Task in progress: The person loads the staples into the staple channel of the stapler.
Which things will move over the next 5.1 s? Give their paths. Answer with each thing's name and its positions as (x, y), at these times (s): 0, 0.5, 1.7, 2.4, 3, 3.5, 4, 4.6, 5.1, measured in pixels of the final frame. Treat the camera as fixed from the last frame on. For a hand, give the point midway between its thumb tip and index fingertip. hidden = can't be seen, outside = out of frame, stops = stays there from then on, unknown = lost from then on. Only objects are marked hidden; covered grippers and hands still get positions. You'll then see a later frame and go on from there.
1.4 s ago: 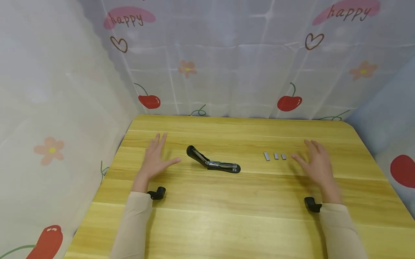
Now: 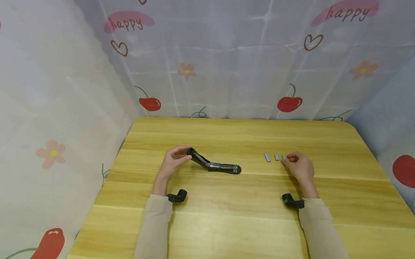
short silver staple strip: (284, 158) (284, 157) (278, 150) (245, 152) (224, 158) (219, 163) (217, 163) stops
right hand: (288, 158) (288, 158) (281, 151) (249, 152) (228, 159) (223, 163) (221, 164) stops

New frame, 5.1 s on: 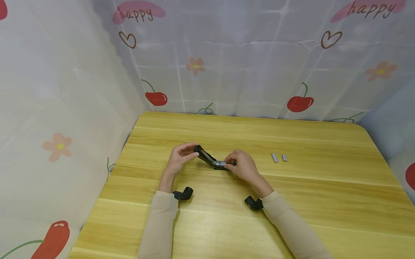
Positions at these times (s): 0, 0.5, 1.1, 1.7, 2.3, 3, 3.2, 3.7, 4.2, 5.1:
right hand: (226, 164) (226, 164) (252, 155) (287, 153) (287, 158) (288, 159) (288, 159) (288, 158) (289, 157) (284, 153)

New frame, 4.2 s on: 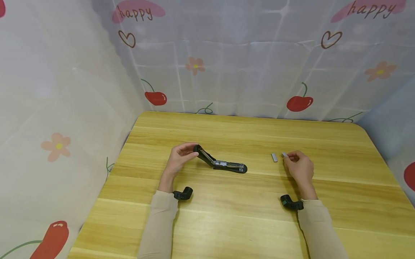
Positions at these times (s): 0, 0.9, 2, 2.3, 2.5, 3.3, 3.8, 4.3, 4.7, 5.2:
short silver staple strip: (284, 154) (280, 152) (245, 155) (237, 158) (234, 160) (230, 164) stops
right hand: (289, 156) (284, 153) (249, 156) (241, 159) (238, 161) (234, 164) stops

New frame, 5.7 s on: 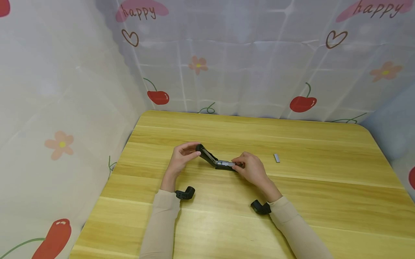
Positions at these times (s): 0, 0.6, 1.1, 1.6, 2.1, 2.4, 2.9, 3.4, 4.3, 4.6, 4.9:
right hand: (234, 164) (235, 166) (251, 162) (279, 158) (283, 158) (280, 160) (281, 160) (282, 160) (281, 156) (280, 155) (276, 156)

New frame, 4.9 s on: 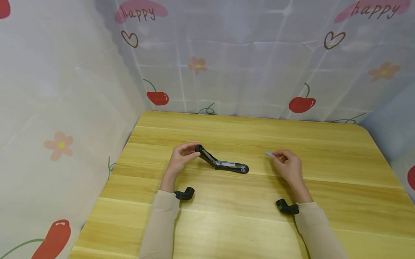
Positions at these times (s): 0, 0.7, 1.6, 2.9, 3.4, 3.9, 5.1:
longer silver staple strip: (270, 154) (251, 158) (241, 164) stops
left hand: (201, 149) (201, 149) (201, 149) (201, 149) (201, 149) (201, 149) (215, 148)
right hand: (275, 156) (256, 159) (246, 164) (243, 166) stops

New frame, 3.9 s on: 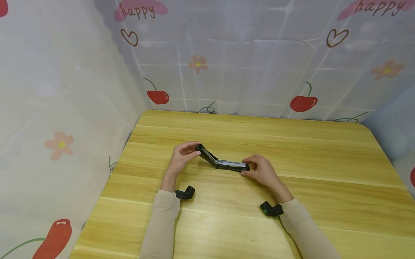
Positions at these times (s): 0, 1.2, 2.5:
black stapler: (221, 165) (226, 164) (233, 163)
left hand: (201, 148) (215, 148) (250, 162)

